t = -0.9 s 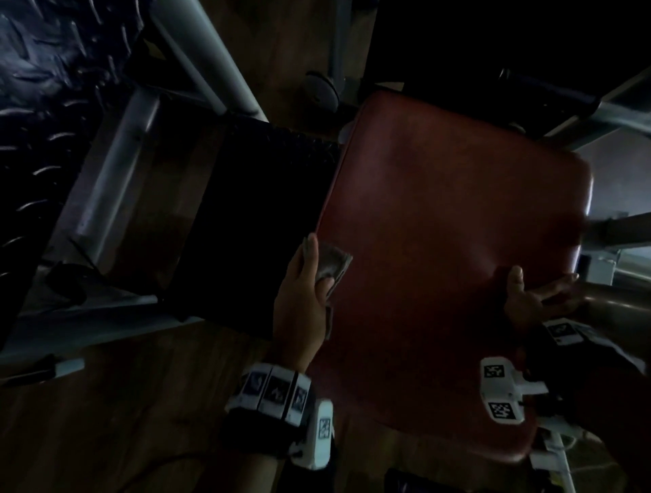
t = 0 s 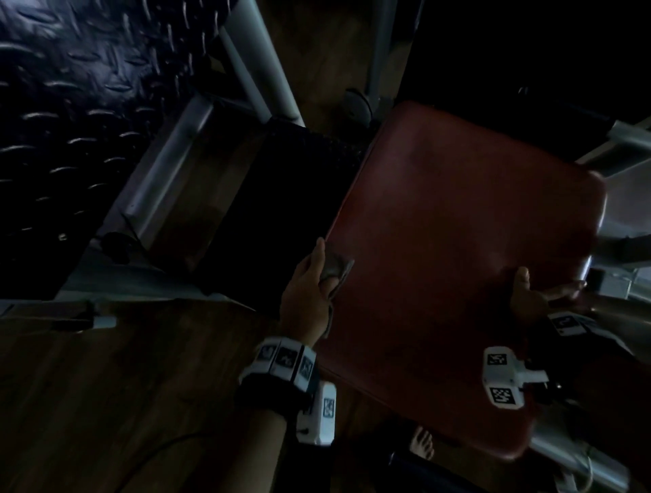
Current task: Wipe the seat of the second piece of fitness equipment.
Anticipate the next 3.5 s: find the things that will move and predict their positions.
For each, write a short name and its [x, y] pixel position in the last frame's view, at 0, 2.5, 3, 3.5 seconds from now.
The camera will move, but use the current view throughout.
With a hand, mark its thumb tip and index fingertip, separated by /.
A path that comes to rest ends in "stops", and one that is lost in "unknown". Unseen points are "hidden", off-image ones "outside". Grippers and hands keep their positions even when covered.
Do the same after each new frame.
grey cleaning cloth: [336, 272] hidden hidden [310, 340]

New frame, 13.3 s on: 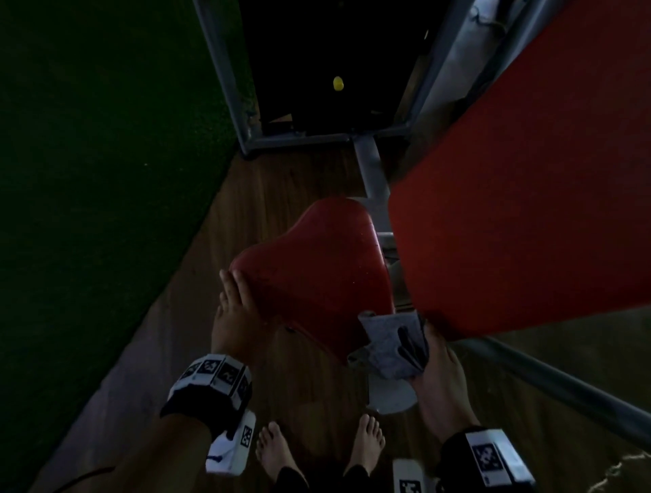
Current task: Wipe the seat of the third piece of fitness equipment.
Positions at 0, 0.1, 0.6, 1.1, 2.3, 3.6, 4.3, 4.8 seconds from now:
grey cleaning cloth: [391, 345] [387, 344] [376, 324] [362, 334] [354, 322] [345, 270] [383, 300] [384, 291]
left hand: [286, 314]/[234, 272] [288, 310]/[235, 270] [273, 306]/[234, 267] [268, 307]/[232, 269] stops
right hand: [423, 322]/[405, 322] [405, 320]/[401, 318] [364, 351]/[366, 340] [355, 355]/[360, 326] [354, 330]/[361, 301] [336, 294]/[336, 266] [379, 297]/[390, 285] [382, 292]/[389, 277]

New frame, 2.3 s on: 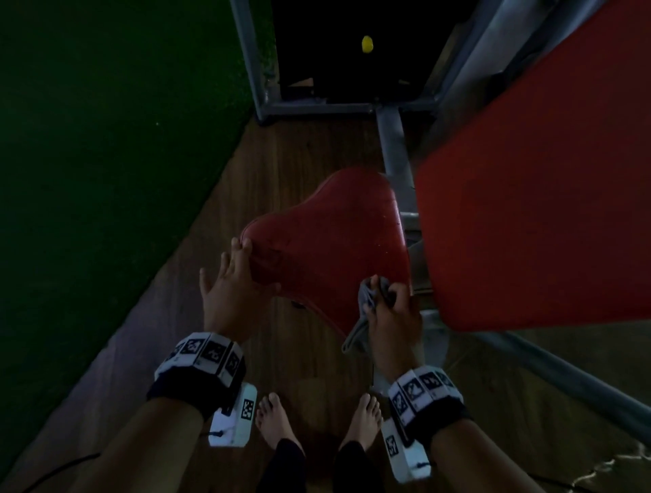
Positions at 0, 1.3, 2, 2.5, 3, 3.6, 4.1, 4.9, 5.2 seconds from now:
grey cleaning cloth: [368, 303] [364, 248] [401, 282] [402, 273] [394, 240] [392, 248] [386, 214] [385, 218] [376, 194]
right hand: [368, 311]/[377, 282] [352, 272]/[354, 243] [398, 279]/[409, 268] [401, 274]/[409, 259] [394, 242]/[406, 223] [396, 235]/[401, 222] [385, 210]/[395, 191] [389, 218]/[395, 194] [375, 184]/[378, 173]

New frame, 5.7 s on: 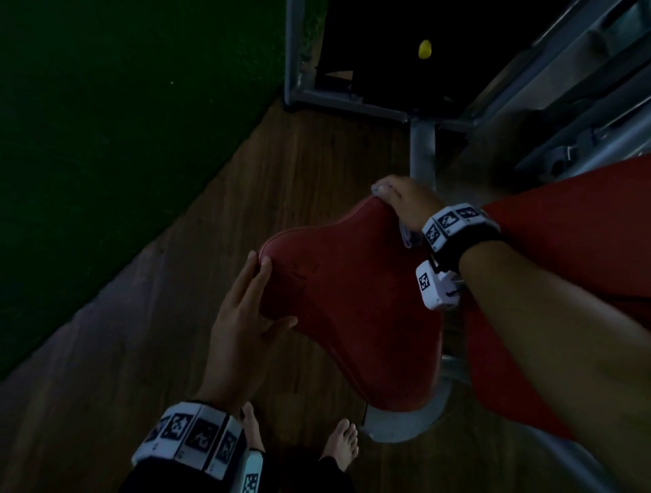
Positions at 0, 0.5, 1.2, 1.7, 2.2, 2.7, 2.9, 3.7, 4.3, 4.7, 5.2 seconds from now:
grey cleaning cloth: [401, 224] [406, 214] [358, 203] [399, 296] [404, 310] [400, 303] [393, 263] [404, 288] [359, 207] [314, 227] [310, 230]
left hand: [290, 323]/[264, 260] [291, 322]/[266, 260] [294, 321]/[268, 259] [293, 321]/[268, 257] [292, 322]/[266, 257] [291, 320]/[265, 259] [292, 320]/[265, 259] [292, 322]/[265, 260] [280, 309]/[258, 275] [259, 310]/[258, 290] [259, 300]/[257, 287]
right hand: [379, 184]/[373, 190] [389, 185]/[385, 188] [327, 223]/[321, 226] [387, 320]/[397, 288] [395, 312]/[407, 281] [396, 303]/[408, 272] [391, 258]/[402, 231] [393, 313]/[395, 279] [329, 217]/[328, 216] [298, 224]/[292, 224] [295, 226]/[290, 225]

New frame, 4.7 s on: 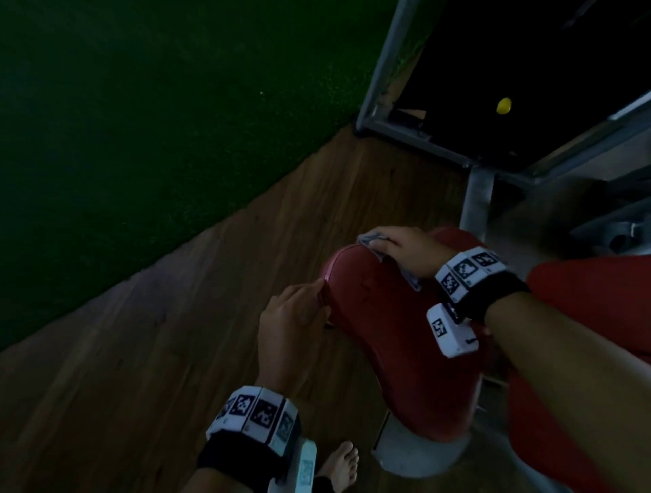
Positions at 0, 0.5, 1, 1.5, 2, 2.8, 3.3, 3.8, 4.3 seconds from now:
grey cleaning cloth: [382, 247] [378, 248] [355, 242] [378, 246] [389, 323] [385, 317] [373, 323] [370, 325] [370, 313]
right hand: [370, 241]/[362, 240] [367, 242]/[359, 240] [342, 231]/[332, 241] [366, 247]/[363, 238] [384, 346]/[383, 314] [375, 329]/[383, 296] [370, 354]/[367, 313] [369, 347]/[363, 309] [364, 327]/[365, 289]

